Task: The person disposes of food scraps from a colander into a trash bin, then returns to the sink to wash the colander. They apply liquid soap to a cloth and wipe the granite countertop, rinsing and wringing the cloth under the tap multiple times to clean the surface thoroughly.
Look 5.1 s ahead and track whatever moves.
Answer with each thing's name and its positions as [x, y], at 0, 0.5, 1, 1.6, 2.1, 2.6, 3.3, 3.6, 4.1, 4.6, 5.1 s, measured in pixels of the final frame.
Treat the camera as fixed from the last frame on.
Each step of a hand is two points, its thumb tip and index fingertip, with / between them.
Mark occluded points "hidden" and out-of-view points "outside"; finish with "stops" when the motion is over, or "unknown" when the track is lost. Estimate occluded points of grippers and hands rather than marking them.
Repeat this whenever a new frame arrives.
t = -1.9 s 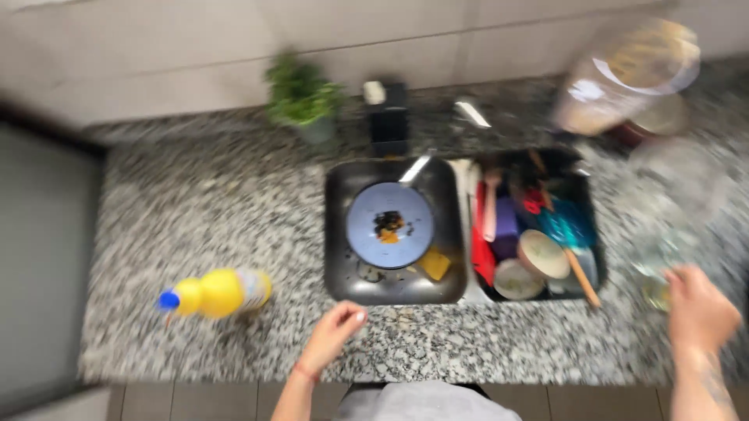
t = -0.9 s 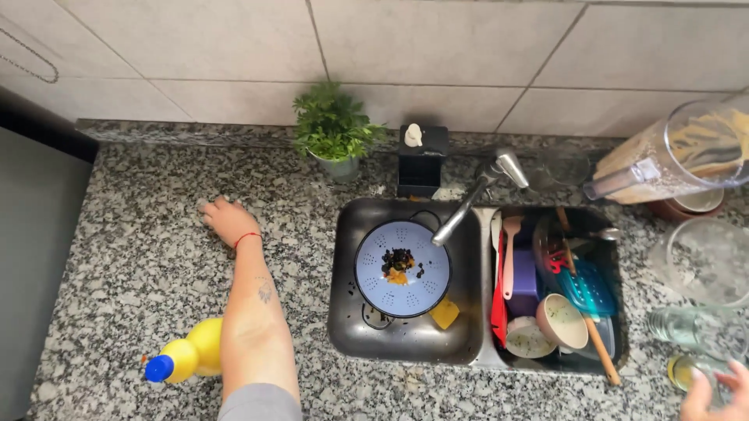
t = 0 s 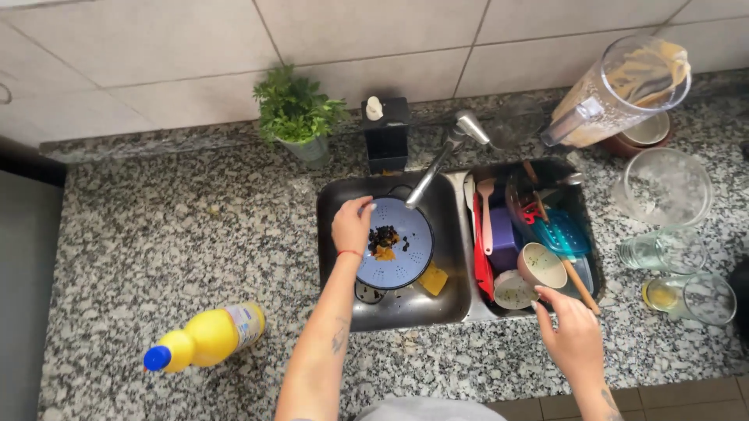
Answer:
blue colander: [390, 242] [390, 242] [391, 247] [309, 271] [292, 257] [292, 248] [276, 248] [275, 252] [287, 250] [284, 257] [289, 246]
yellow sponge: [433, 280] [433, 280] [426, 279] [418, 278] [394, 295] [376, 264] [351, 220] [364, 222] [374, 243] [389, 243] [425, 265]
metal drain strainer: [369, 292] [369, 292] [369, 292] [369, 292] [369, 292] [369, 292] [369, 292] [369, 292] [369, 292] [369, 292] [379, 248]
black and orange food scraps: [383, 243] [383, 243] [385, 251] [309, 274] [298, 261] [298, 252] [286, 247] [284, 251] [295, 248] [291, 256] [297, 247]
left hand: [371, 204]/[372, 199] [389, 185]/[387, 192] [355, 261]/[336, 247] [295, 331]/[270, 296] [278, 320]/[264, 290] [272, 311]/[261, 308] [258, 308]/[248, 290] [258, 312]/[244, 306] [266, 305]/[249, 280] [264, 315]/[249, 296] [288, 299]/[273, 273]
right hand: [536, 309]/[539, 289] [466, 307]/[465, 294] [421, 275]/[430, 263] [429, 280]/[418, 270] [395, 302]/[391, 297] [365, 275]/[359, 269] [340, 220]/[351, 217] [368, 229]/[364, 218] [382, 255]/[379, 258] [394, 245]/[385, 235] [394, 253]/[384, 249]

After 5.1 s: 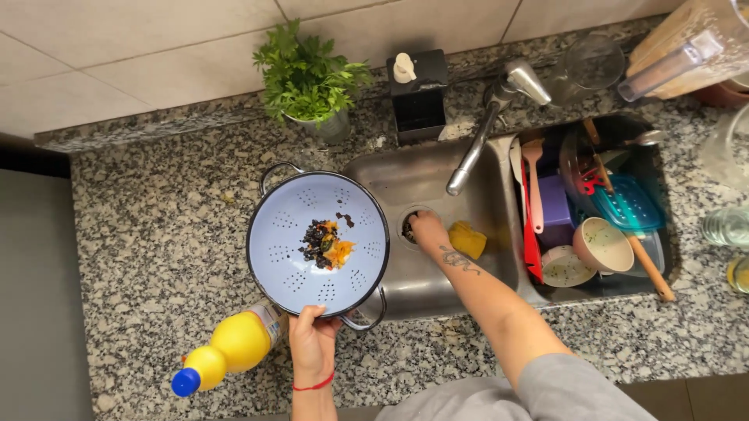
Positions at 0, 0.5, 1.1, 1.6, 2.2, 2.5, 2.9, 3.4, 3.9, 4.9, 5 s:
blue colander: [318, 244] [301, 242] [287, 257] [287, 257] [288, 261] [284, 259] [283, 260] [283, 260] [289, 256] outside outside
metal drain strainer: [412, 227] [435, 212] [431, 253] [323, 226] [317, 218] [333, 240] [335, 234] [437, 238] hidden hidden [620, 374]
black and orange food scraps: [326, 243] [309, 245] [297, 264] [297, 264] [297, 264] [297, 264] [297, 264] [297, 264] [300, 262] outside outside
left hand: [322, 306]/[302, 274] [314, 300]/[297, 271] [404, 295]/[407, 272] [304, 227]/[309, 233] [305, 231]/[304, 239] [311, 246]/[312, 253] [308, 256]/[327, 256] [346, 329]/[357, 345] [309, 303]/[302, 282] [543, 350]/[547, 349] outside
right hand: [429, 231]/[417, 226] [436, 225]/[438, 220] [436, 271]/[435, 258] [340, 242]/[341, 215] [342, 272]/[353, 238] [343, 265]/[352, 236] [365, 241]/[352, 241] [452, 242]/[452, 242] [402, 274]/[404, 262] outside outside

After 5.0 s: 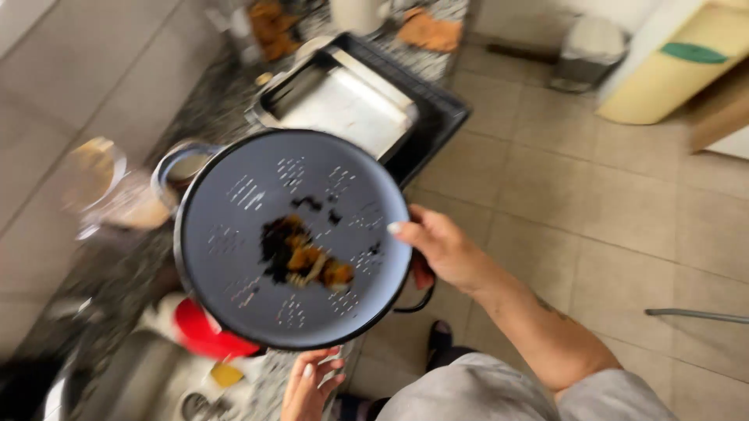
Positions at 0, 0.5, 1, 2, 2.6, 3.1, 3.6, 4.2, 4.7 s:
blue colander: [295, 239] [630, 47] outside outside outside outside outside outside outside
black and orange food scraps: [302, 254] [599, 74] outside outside outside outside [617, 9] hidden hidden
left hand: [311, 368]/[325, 355] [533, 147]/[537, 153] outside outside outside outside outside/[585, 8] outside outside
right hand: [393, 226]/[390, 234] [652, 94]/[644, 101] [669, 2]/[660, 12] outside outside outside [606, 14]/[604, 7] [599, 5]/[598, 6] outside

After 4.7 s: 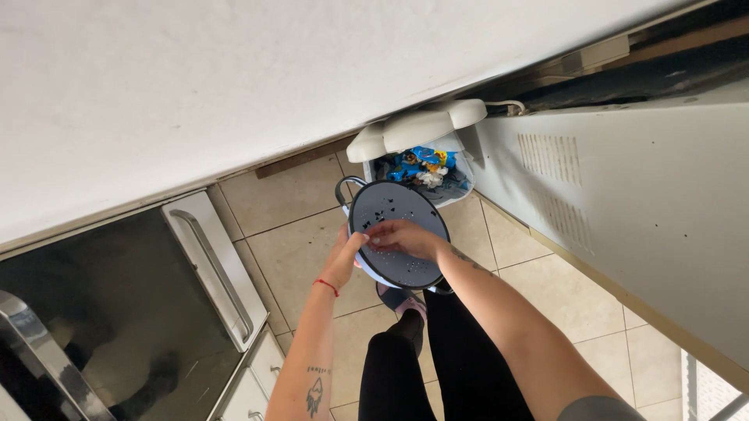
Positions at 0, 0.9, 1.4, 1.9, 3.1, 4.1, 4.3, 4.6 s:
blue colander: [399, 235] [400, 238] [397, 241] [359, 262] outside outside outside outside
left hand: [374, 235]/[356, 223] [363, 241]/[357, 237] [363, 245]/[356, 239] [336, 299]/[315, 267] outside outside unknown
right hand: [371, 245]/[364, 234] [401, 192]/[391, 181] [381, 224]/[380, 203] [404, 196]/[400, 176] outside outside outside outside

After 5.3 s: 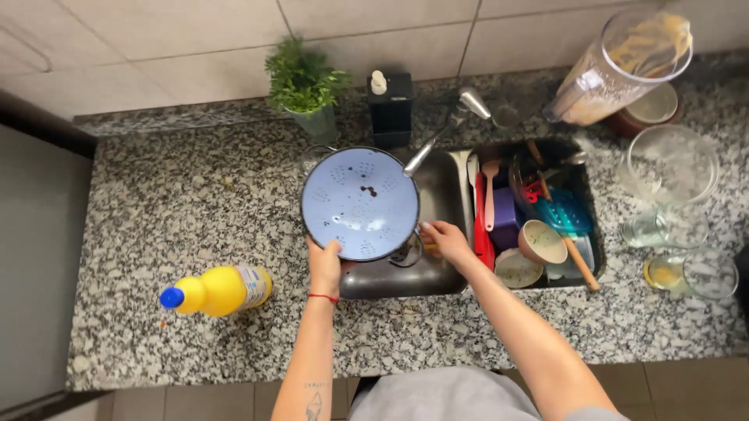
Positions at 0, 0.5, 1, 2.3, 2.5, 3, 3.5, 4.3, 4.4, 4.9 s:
blue colander: [360, 203] [323, 210] [349, 213] [385, 219] stops
yellow cleaner bottle: [222, 290] [222, 290] [222, 290] [234, 295] [237, 295] [246, 278] [255, 259] [321, 251] [328, 250] [322, 235]
blue bottle cap: [172, 298] [172, 298] [172, 298] [193, 306] [200, 304] [176, 269] [151, 233] [160, 227] hidden hidden
yellow sponge: [432, 248] [432, 248] [445, 244] [435, 274] stops
metal drain strainer: [407, 250] [394, 231] hidden hidden hidden hidden hidden hidden hidden hidden
left hand: [342, 249]/[318, 230] [300, 254]/[288, 235] [321, 248]/[309, 228] [197, 315]/[179, 293] [202, 319]/[189, 293] [152, 277]/[140, 288] [150, 245]/[150, 228] [150, 228]/[165, 230] [152, 242]/[167, 245] [160, 265]/[173, 269]
right hand: [423, 229]/[420, 230] [405, 223]/[403, 222] [417, 237]/[415, 226] [272, 329]/[259, 281] [213, 351]/[199, 288] [178, 304]/[191, 282] [175, 267]/[203, 248] [245, 244]/[275, 229] [254, 241]/[284, 228] [250, 228]/[281, 214]

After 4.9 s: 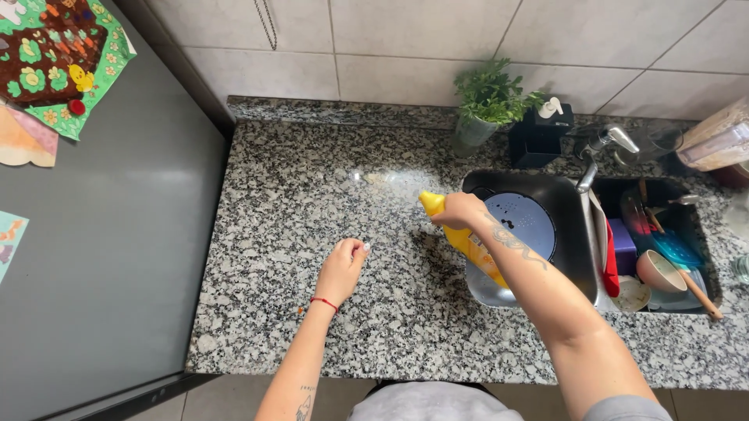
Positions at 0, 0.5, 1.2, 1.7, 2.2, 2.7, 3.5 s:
yellow cleaner bottle: [468, 240] [463, 231] [458, 240] [620, 297] outside outside outside
blue bottle cap: hidden hidden [440, 194] [652, 261] outside outside outside
yellow sponge: [552, 291] [552, 291] [552, 291] [552, 291] [552, 291] [563, 278] [586, 253]
left hand: [368, 245]/[364, 252] [369, 246]/[365, 252] [446, 199]/[442, 188] [661, 274]/[695, 236] [575, 292]/[567, 288] [546, 311]/[540, 308] [603, 248]/[586, 237]
right hand: [429, 222]/[450, 213] [427, 219]/[446, 206] [437, 228]/[454, 212] [634, 287]/[661, 276] outside outside [657, 255]/[651, 249]

